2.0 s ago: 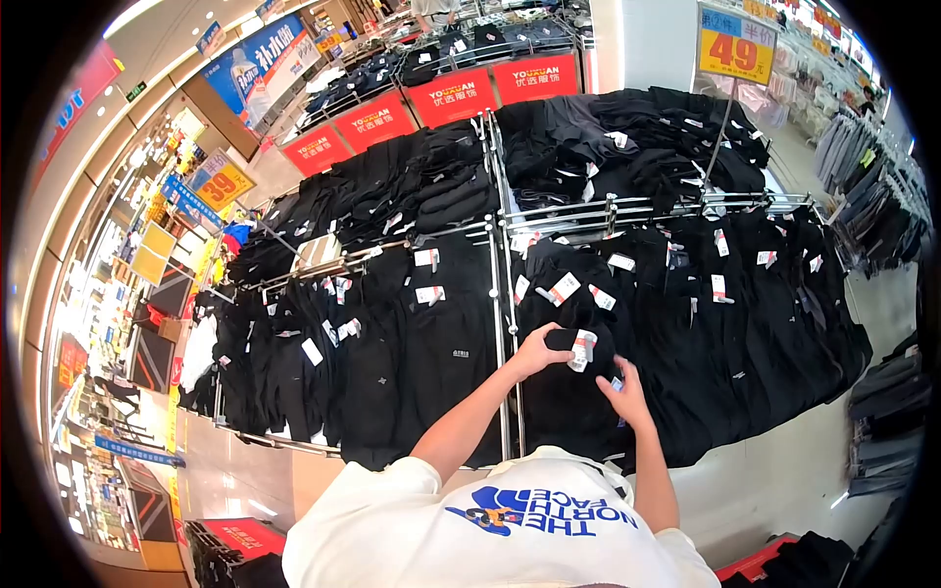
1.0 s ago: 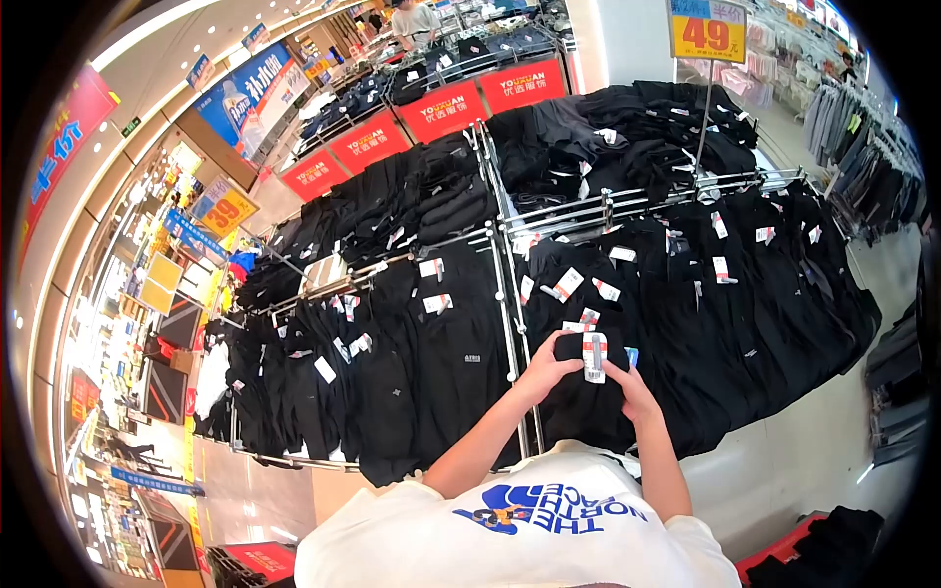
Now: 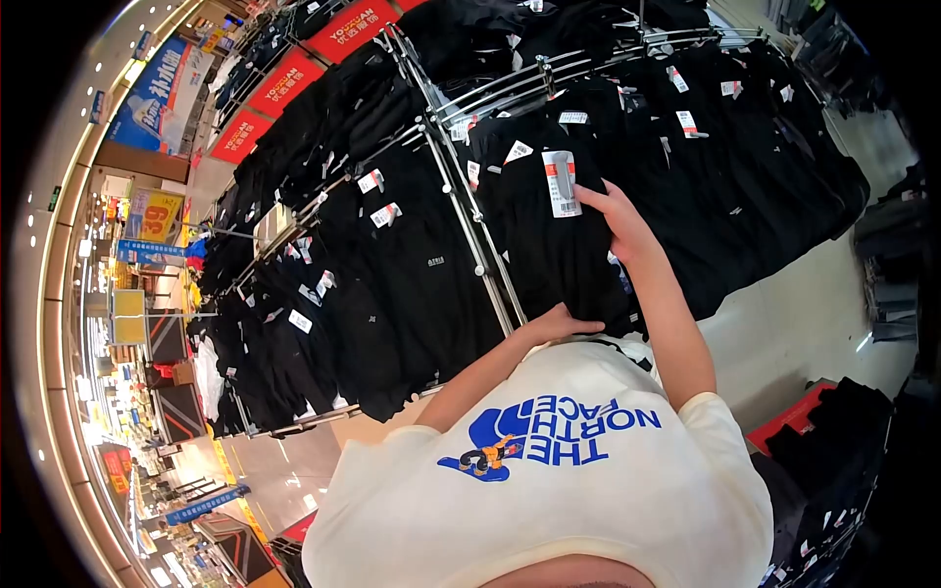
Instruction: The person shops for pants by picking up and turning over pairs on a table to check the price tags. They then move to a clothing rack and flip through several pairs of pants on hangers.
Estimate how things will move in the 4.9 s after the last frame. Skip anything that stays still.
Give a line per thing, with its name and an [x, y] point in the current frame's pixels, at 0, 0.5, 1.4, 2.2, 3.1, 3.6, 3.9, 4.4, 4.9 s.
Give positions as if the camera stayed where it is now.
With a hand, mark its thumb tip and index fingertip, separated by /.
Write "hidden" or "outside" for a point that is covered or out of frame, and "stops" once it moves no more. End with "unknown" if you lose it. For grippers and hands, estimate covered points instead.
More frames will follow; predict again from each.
left hand: [601, 327]/[599, 308] [544, 243]/[542, 227] [601, 319]/[584, 304] [570, 346]/[557, 336] [556, 370]/[560, 340] [547, 369]/[570, 349] [545, 375]/[573, 352] [558, 366]/[579, 337] [681, 359]/[704, 336]
right hand: [575, 186]/[565, 181] [582, 199]/[574, 191] [542, 162]/[540, 159] [615, 293]/[615, 288] [627, 368]/[634, 352] [622, 468]/[622, 467] [623, 466]/[623, 463] [665, 446]/[668, 440] [654, 473]/[653, 473]

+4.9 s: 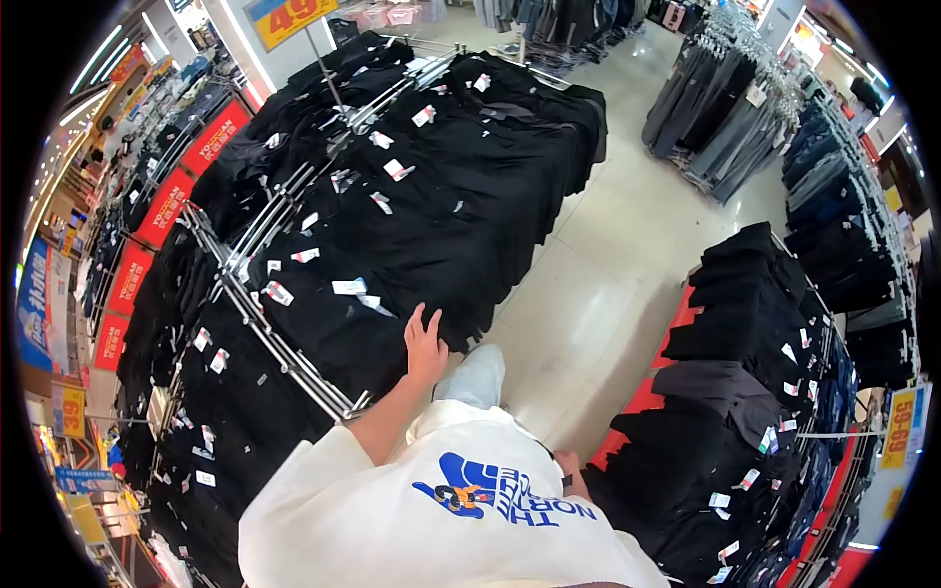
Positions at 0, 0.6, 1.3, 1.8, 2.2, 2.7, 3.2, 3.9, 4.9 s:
plain black pants with price tag: [390, 257] [390, 257] [390, 257] [390, 257] [390, 257] [390, 257] [390, 257] [394, 219] [432, 260]
left hand: [439, 342]/[439, 312] [453, 292]/[440, 259] [449, 289]/[437, 259] [451, 290]/[438, 260] [451, 291]/[435, 264] [373, 223]/[346, 209] [364, 220]/[343, 206] [351, 182]/[357, 169] [372, 244]/[375, 247]
right hand: [552, 453]/[553, 453] [570, 424]/[567, 424] [577, 339]/[573, 340] [574, 282]/[570, 280] [580, 295]/[579, 295] [557, 243]/[552, 241] [543, 225]/[538, 224] [427, 162]/[422, 167] [438, 203]/[448, 211]

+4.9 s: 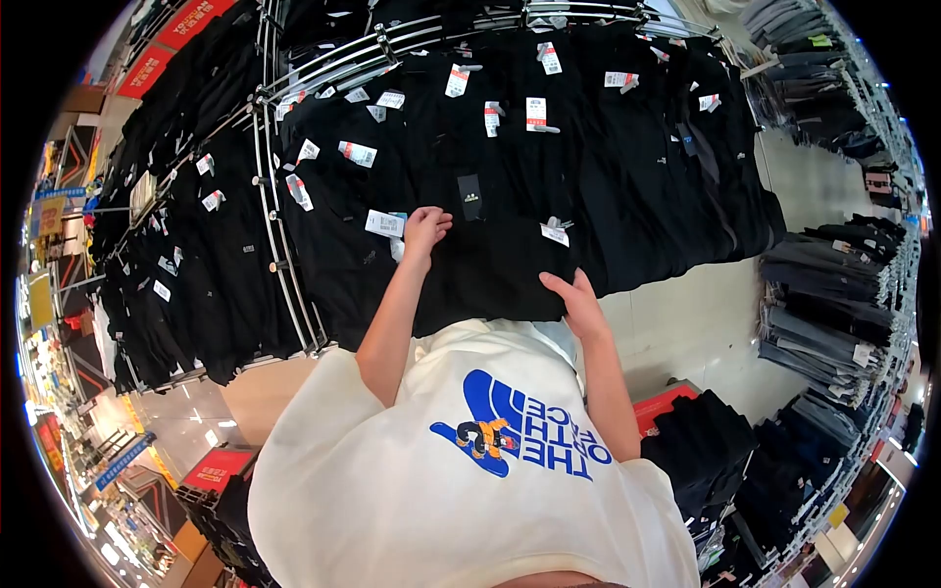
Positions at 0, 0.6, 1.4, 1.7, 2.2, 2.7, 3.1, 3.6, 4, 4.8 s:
plain black pants with price tag: [493, 268] [507, 254] [464, 197] [473, 191] [451, 219] [439, 221] [440, 209] [462, 244] [482, 255] [496, 254]
left hand: [441, 208]/[444, 207] [491, 203]/[502, 188] [402, 109]/[385, 85] [427, 114]/[420, 90] [445, 199]/[447, 194] [413, 179]/[431, 173] [408, 149]/[426, 137] [465, 208]/[480, 200] [455, 184]/[444, 163] [490, 218]/[476, 191]
right hand: [543, 274]/[549, 260] [545, 260]/[544, 233] [535, 305]/[533, 301] [564, 273]/[553, 263] [488, 252]/[482, 256] [505, 271]/[491, 232] [495, 300]/[500, 290] [500, 256]/[487, 242] [526, 321]/[524, 306] [553, 339]/[555, 327]

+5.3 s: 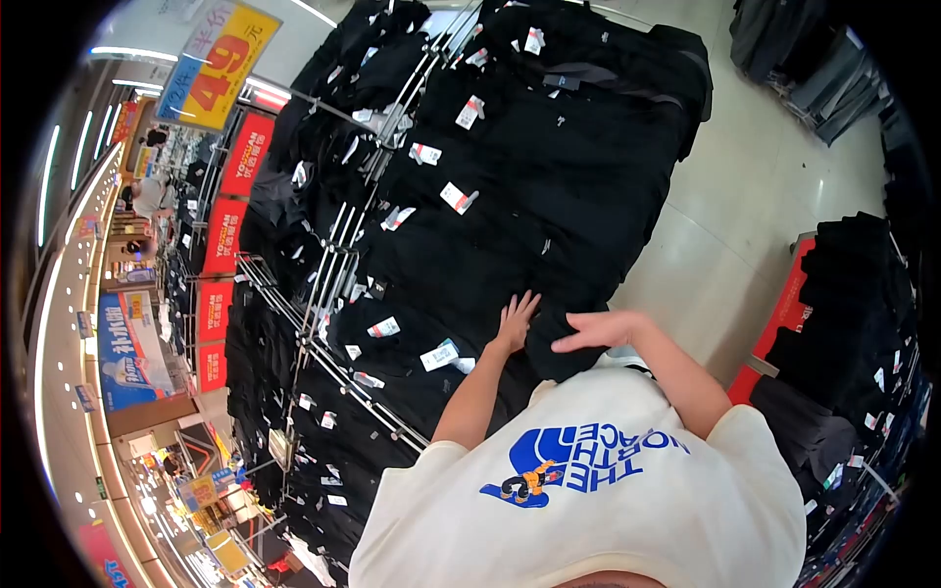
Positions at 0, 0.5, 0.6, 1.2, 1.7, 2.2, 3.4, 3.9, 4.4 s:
plain black pants with price tag: [500, 287] [479, 293] stops
left hand: [541, 321]/[540, 292] [536, 313]/[531, 295] [535, 312]/[530, 294] [588, 317]/[567, 298] [589, 315]/[572, 297] [588, 314]/[572, 297] [582, 315]/[563, 293] [585, 309]/[563, 286] [563, 275]/[547, 278]
right hand: [556, 345]/[561, 333] [626, 363]/[608, 327] [638, 364]/[622, 328] [714, 349]/[714, 338] [741, 414]/[737, 415] [738, 357]/[738, 353] [623, 153]/[615, 135] [620, 154]/[610, 132] [569, 138]/[559, 117]

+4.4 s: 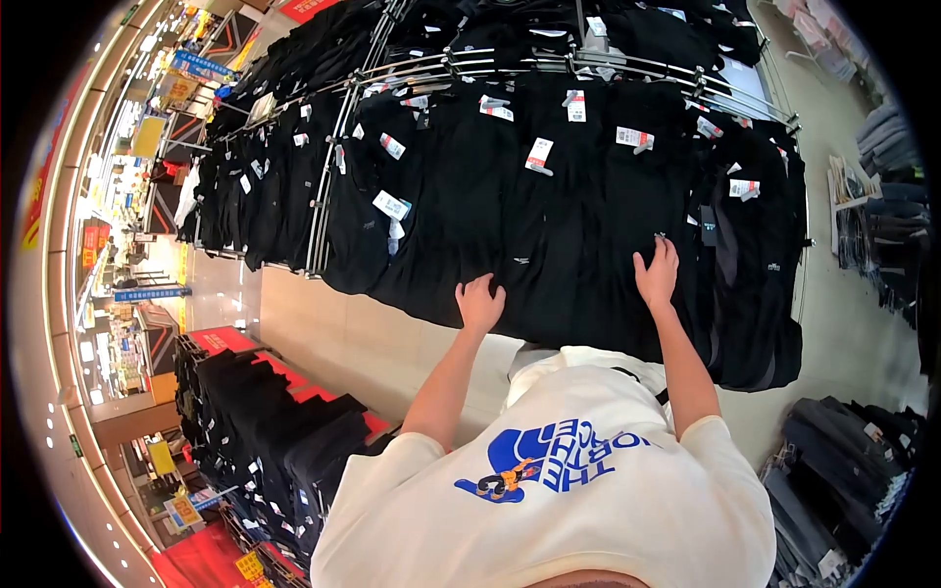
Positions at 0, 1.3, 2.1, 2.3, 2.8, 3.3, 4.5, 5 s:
black pants with small logo: [529, 250] [524, 243] [553, 278] [563, 289] [568, 299] [575, 298] [532, 296] [538, 300]
left hand: [497, 291]/[490, 276] [488, 295]/[486, 291] [507, 255]/[506, 241] [533, 241]/[537, 227] [556, 252]/[552, 232] [552, 275]/[545, 233] [505, 267]/[510, 258] [526, 258]/[538, 262]
right hand: [639, 254]/[659, 238] [556, 173]/[567, 164] [582, 247]/[583, 232] [593, 258]/[585, 239] [624, 254]/[616, 242] [625, 251]/[615, 241] [559, 225]/[551, 211] [559, 266]/[555, 252]

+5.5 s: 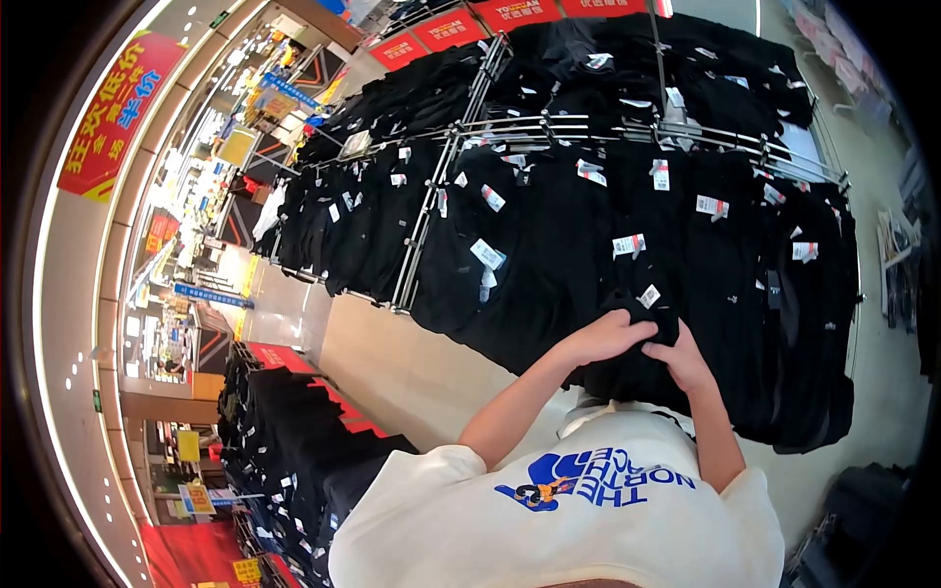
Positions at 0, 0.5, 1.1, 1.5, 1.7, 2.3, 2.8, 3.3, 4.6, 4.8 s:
black pants with small logo: [635, 360] [649, 342] [649, 330] [606, 382] [613, 387] [616, 386] [628, 338] [626, 318] stops
left hand: [651, 327]/[642, 336] [649, 361]/[649, 341] [625, 376]/[622, 375] [573, 362]/[590, 361] [588, 370]/[606, 370] [592, 369]/[615, 374] [589, 366]/[593, 360] [567, 384]/[566, 355] [610, 397]/[633, 375] [612, 401]/[635, 380]
right hand: [645, 349]/[648, 313] [662, 323]/[671, 292] [682, 280]/[688, 252] [625, 381]/[627, 341] [632, 388]/[632, 352] [626, 396]/[626, 363] [636, 276]/[647, 262] [662, 303]/[674, 298] [662, 491]/[666, 489] [653, 501]/[658, 499]

